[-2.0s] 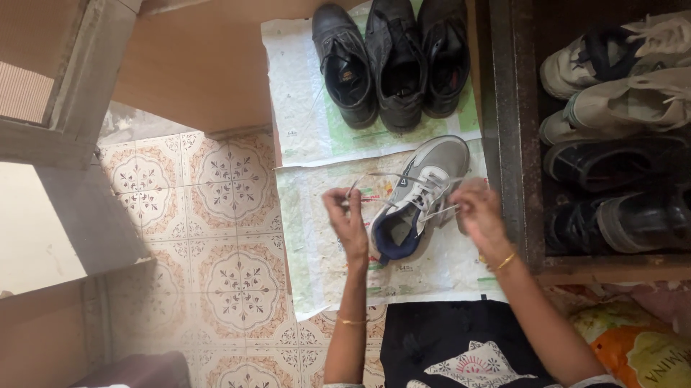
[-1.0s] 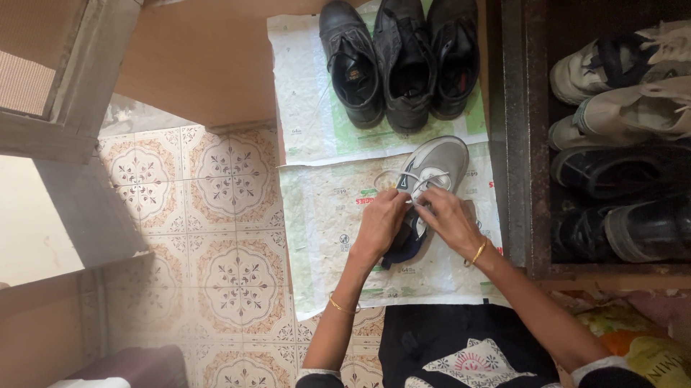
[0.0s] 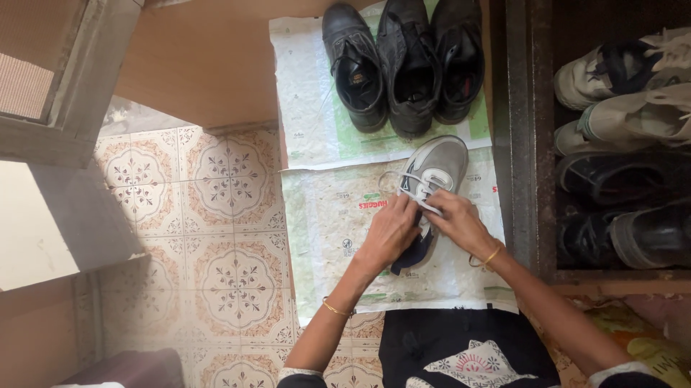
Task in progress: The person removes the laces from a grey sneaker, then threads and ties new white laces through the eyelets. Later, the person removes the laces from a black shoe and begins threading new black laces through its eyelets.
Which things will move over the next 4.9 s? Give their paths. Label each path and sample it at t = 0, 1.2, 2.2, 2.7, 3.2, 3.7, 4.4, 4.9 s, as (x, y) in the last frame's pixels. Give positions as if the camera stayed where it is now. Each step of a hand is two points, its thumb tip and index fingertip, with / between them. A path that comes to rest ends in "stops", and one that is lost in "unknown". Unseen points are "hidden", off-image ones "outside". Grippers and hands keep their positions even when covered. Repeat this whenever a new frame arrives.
left hand: (415, 227)/(414, 211) (391, 212)/(386, 211) (433, 218)/(439, 219) (417, 209)/(424, 196) (428, 211)/(429, 205) (341, 197)/(348, 219) (409, 211)/(417, 203) (396, 209)/(399, 210)
right hand: (426, 213)/(425, 202) (424, 216)/(428, 191) (450, 179)/(439, 178) (437, 198)/(430, 206) (438, 203)/(436, 217) (488, 182)/(496, 187) (430, 247)/(435, 241) (424, 194)/(426, 187)

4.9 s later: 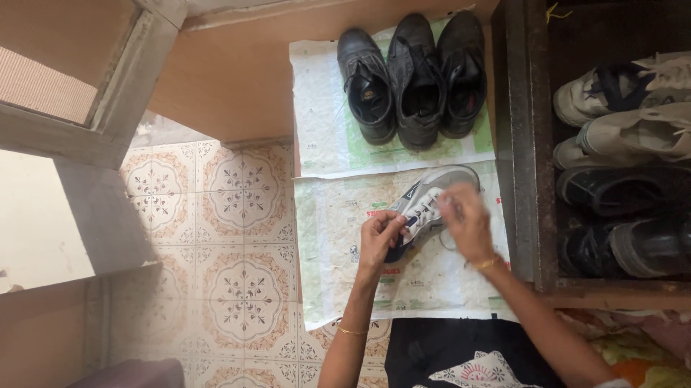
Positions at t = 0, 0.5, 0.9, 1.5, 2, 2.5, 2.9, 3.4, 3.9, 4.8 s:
grey sneaker with navy collar: (425, 207) (420, 224) (418, 231) (424, 231) (430, 237) (428, 252) (412, 270) (403, 272) (398, 251) (404, 243)
white shoelace: (421, 213) (418, 226) (416, 234) (416, 237) (428, 246) (415, 260) (405, 276) (396, 280) (380, 249) (387, 242)
left hand: (404, 221)/(407, 222) (394, 227)/(399, 235) (395, 235)/(394, 228) (385, 244)/(370, 248) (387, 241)/(381, 241) (393, 224)/(392, 222) (400, 241)/(387, 238) (413, 238)/(414, 238) (403, 225)/(394, 222) (407, 235)/(402, 226)
right hand: (431, 207)/(433, 200) (407, 234)/(401, 227) (404, 241)/(404, 232) (465, 214)/(480, 224) (475, 233)/(482, 238) (423, 242)/(426, 229) (432, 224)/(435, 218) (395, 215)/(395, 204) (409, 239)/(408, 230) (416, 227)/(412, 231)

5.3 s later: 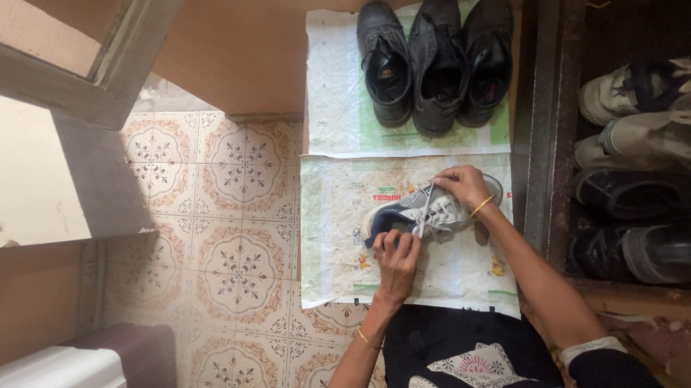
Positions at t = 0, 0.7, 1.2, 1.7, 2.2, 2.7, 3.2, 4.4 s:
grey sneaker with navy collar: (434, 211) (421, 228) (639, 91) outside (683, 11) stops
white shoelace: (428, 211) (421, 229) (669, 84) outside outside stops
black low-cut shoe: (599, 252) hidden hidden hidden hidden outside outside (441, 195)
black boot with grey sole: (659, 254) (659, 254) (659, 254) (680, 265) outside outside outside (672, 243)
left hand: (412, 249)/(415, 233) (363, 245)/(372, 228) (540, 100)/(551, 80) (632, 65)/(649, 34) (611, 152)/(626, 138) (690, 156)/outside (609, 182)/(611, 177) (455, 219)/(452, 206)
right hand: (436, 182)/(436, 179) (496, 220)/(489, 205) outside (676, 248)/(665, 225) outside outside outside (482, 205)/(478, 188)

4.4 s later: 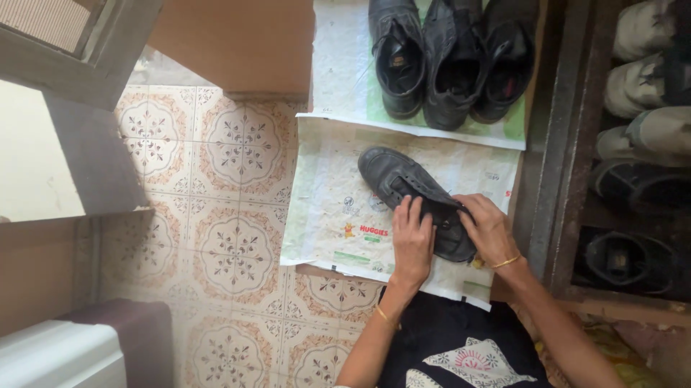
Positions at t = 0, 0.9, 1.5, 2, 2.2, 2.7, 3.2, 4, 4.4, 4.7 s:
black low-cut shoe: (419, 203) (432, 202) stops
black shoelace: hidden (399, 186) (383, 182) (334, 195) (349, 203) (357, 202) (347, 201) stops
left hand: (432, 227)/(429, 214) (361, 186)/(361, 182) (363, 169)/(367, 163) (390, 189)/(380, 162) (428, 203)/(430, 196) (371, 187)/(371, 166) (435, 211)/(448, 194) (426, 227)/(426, 219) (401, 175)/(402, 170) (406, 173)/(409, 167)
right hand: (460, 213)/(456, 197) (474, 191)/(464, 195) (473, 200)/(462, 203) (476, 195)/(471, 196) (444, 194)/(433, 194) (449, 190)/(430, 186) (455, 187)/(434, 185) (434, 225)/(429, 219) (456, 221)/(446, 212) (432, 200)/(423, 192)

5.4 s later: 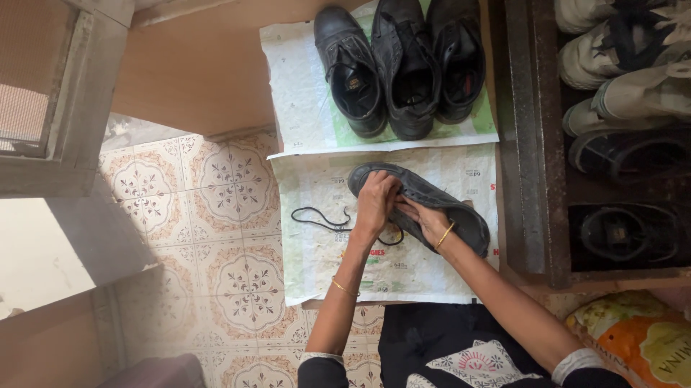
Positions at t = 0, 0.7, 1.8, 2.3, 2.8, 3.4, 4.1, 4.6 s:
left hand: (395, 187)/(396, 184) (401, 202)/(401, 197) (408, 223)/(409, 221) (410, 228)/(408, 223) (392, 199)/(389, 195) (392, 199)/(397, 189) (394, 197)/(399, 190) (392, 193)/(394, 182)
right hand: (409, 199)/(401, 197) (411, 210)/(410, 189) (421, 231)/(413, 215) (423, 224)/(424, 234) (448, 225)/(440, 217) (417, 201)/(405, 198) (405, 198)/(398, 200) (406, 194)/(407, 206)

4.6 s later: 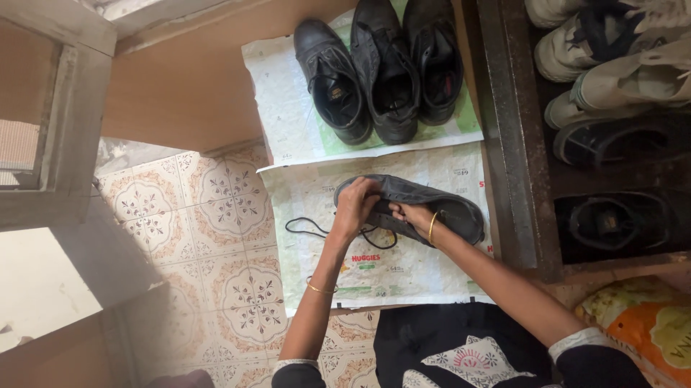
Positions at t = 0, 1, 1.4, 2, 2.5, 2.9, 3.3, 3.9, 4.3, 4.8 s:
black low-cut shoe: (410, 209) (406, 216) (394, 221) (394, 221) (393, 229) (391, 228) (391, 226) (394, 226) (393, 222) (403, 212)
black shoelace: (324, 233) (322, 238) (323, 239) (319, 243) (319, 246) (315, 246) (313, 244) (321, 243) (323, 237) (333, 230)
left hand: (376, 198)/(377, 188) (371, 201)/(378, 180) (420, 241)/(426, 222) (404, 252)/(405, 247) (403, 235)/(402, 232) (411, 231)/(406, 228) (415, 228)/(411, 225) (413, 223)/(413, 222) (418, 226)/(413, 220) (434, 225)/(414, 203)
right hand: (394, 198)/(395, 209) (454, 240)/(448, 236) (446, 253)/(441, 246) (416, 236)/(417, 246) (422, 218)/(415, 205) (430, 217)/(423, 202) (426, 219)/(419, 207) (428, 216)/(421, 213) (431, 204)/(428, 205) (451, 178)/(445, 179)

